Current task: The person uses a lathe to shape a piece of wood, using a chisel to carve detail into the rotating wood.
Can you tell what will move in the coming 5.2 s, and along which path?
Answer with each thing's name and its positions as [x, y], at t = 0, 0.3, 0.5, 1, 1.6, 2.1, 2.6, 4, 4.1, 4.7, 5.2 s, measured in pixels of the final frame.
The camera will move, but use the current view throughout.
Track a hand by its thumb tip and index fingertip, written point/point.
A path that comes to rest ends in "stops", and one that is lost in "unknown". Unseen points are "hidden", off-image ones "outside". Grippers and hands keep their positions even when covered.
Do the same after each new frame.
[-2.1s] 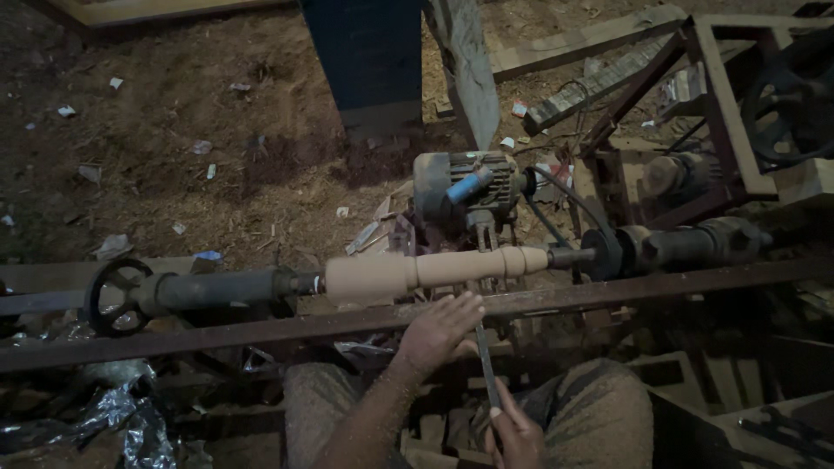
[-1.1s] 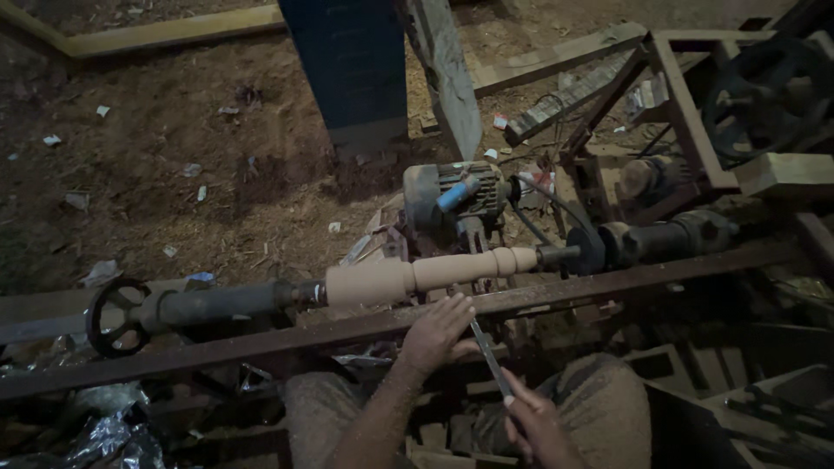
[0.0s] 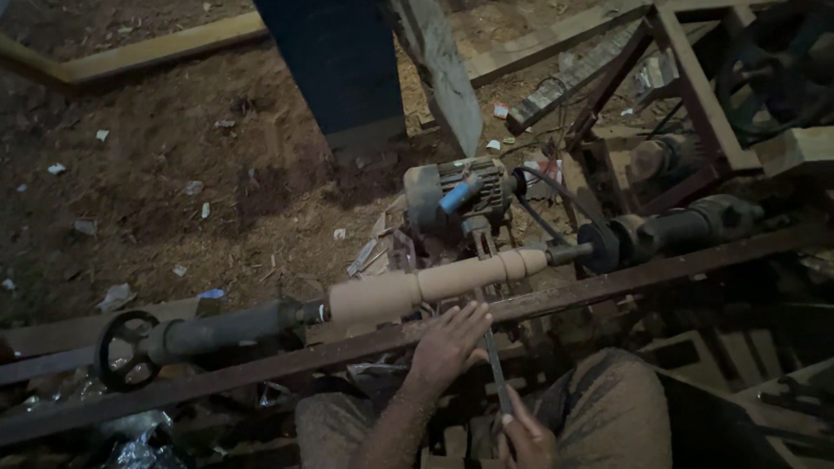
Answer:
long metal chisel: [498, 374] [501, 373] [511, 372] [516, 368] [508, 371] [504, 370] [512, 374] [506, 369] [512, 371] stops
right hand: [508, 407]/[511, 388] [508, 409]/[510, 390] [527, 404]/[523, 386] [534, 405]/[529, 381] [520, 407]/[518, 391] [513, 407]/[513, 384] [530, 408]/[522, 380] [514, 405]/[514, 380] [529, 406]/[524, 381] [548, 398]/[532, 373] [538, 401]/[528, 381]

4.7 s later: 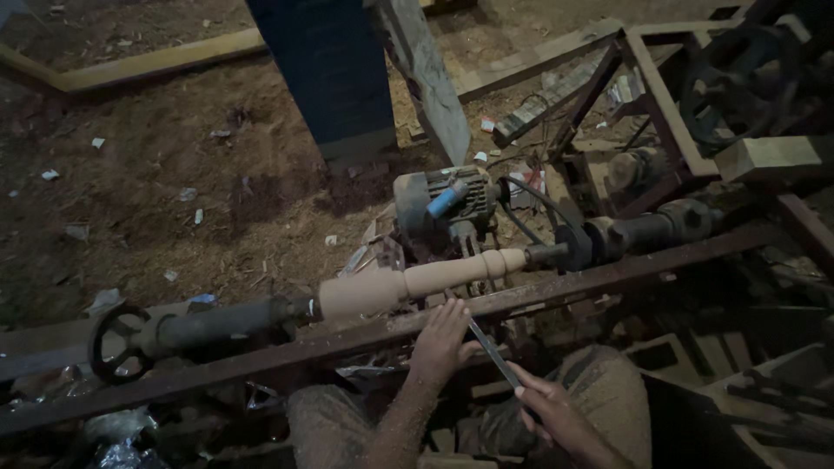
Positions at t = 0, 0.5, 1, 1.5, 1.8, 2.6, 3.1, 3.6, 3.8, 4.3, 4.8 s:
left hand: [476, 349]/[466, 310] [474, 349]/[470, 309] [472, 346]/[475, 305] [477, 347]/[473, 306] [482, 344]/[470, 306] [473, 341]/[478, 303] [474, 341]/[480, 300] [484, 344]/[478, 302] [482, 341]/[480, 300] [479, 338]/[485, 298] [481, 343]/[479, 302]
right hand: [523, 389]/[509, 367] [514, 392]/[506, 375] [496, 393]/[498, 382] [513, 394]/[509, 371] [527, 382]/[515, 358] [507, 391]/[503, 374] [491, 386]/[493, 377] [523, 388]/[513, 366] [518, 386]/[509, 364] [499, 391]/[501, 374] [513, 388]/[509, 370]

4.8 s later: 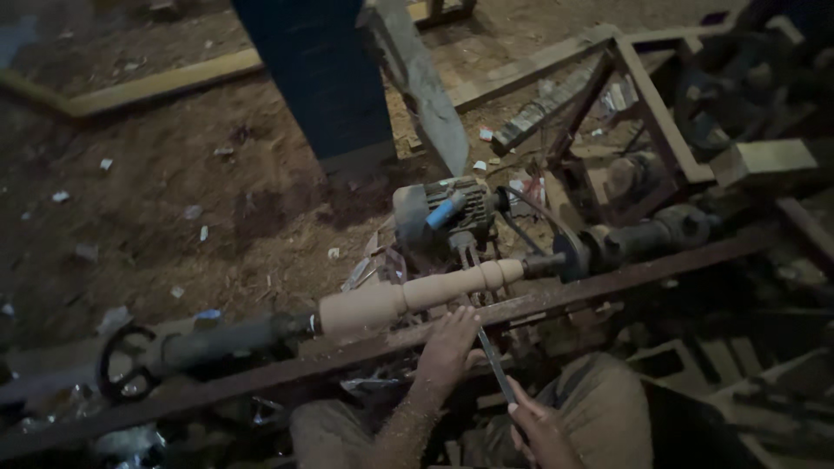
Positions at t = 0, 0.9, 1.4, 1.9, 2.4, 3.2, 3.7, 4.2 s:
left hand: [480, 358]/[476, 315] [481, 366]/[465, 325] [480, 364]/[463, 326] [477, 366]/[463, 325] [474, 365]/[469, 324] [477, 358]/[478, 315] [482, 357]/[484, 315] [478, 359]/[477, 318]

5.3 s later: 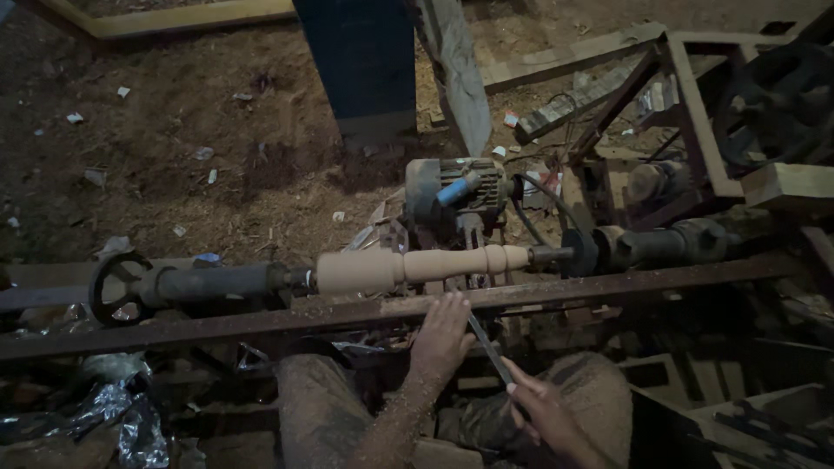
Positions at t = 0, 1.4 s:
right hand: [512, 386]/[504, 362] [494, 388]/[491, 365]

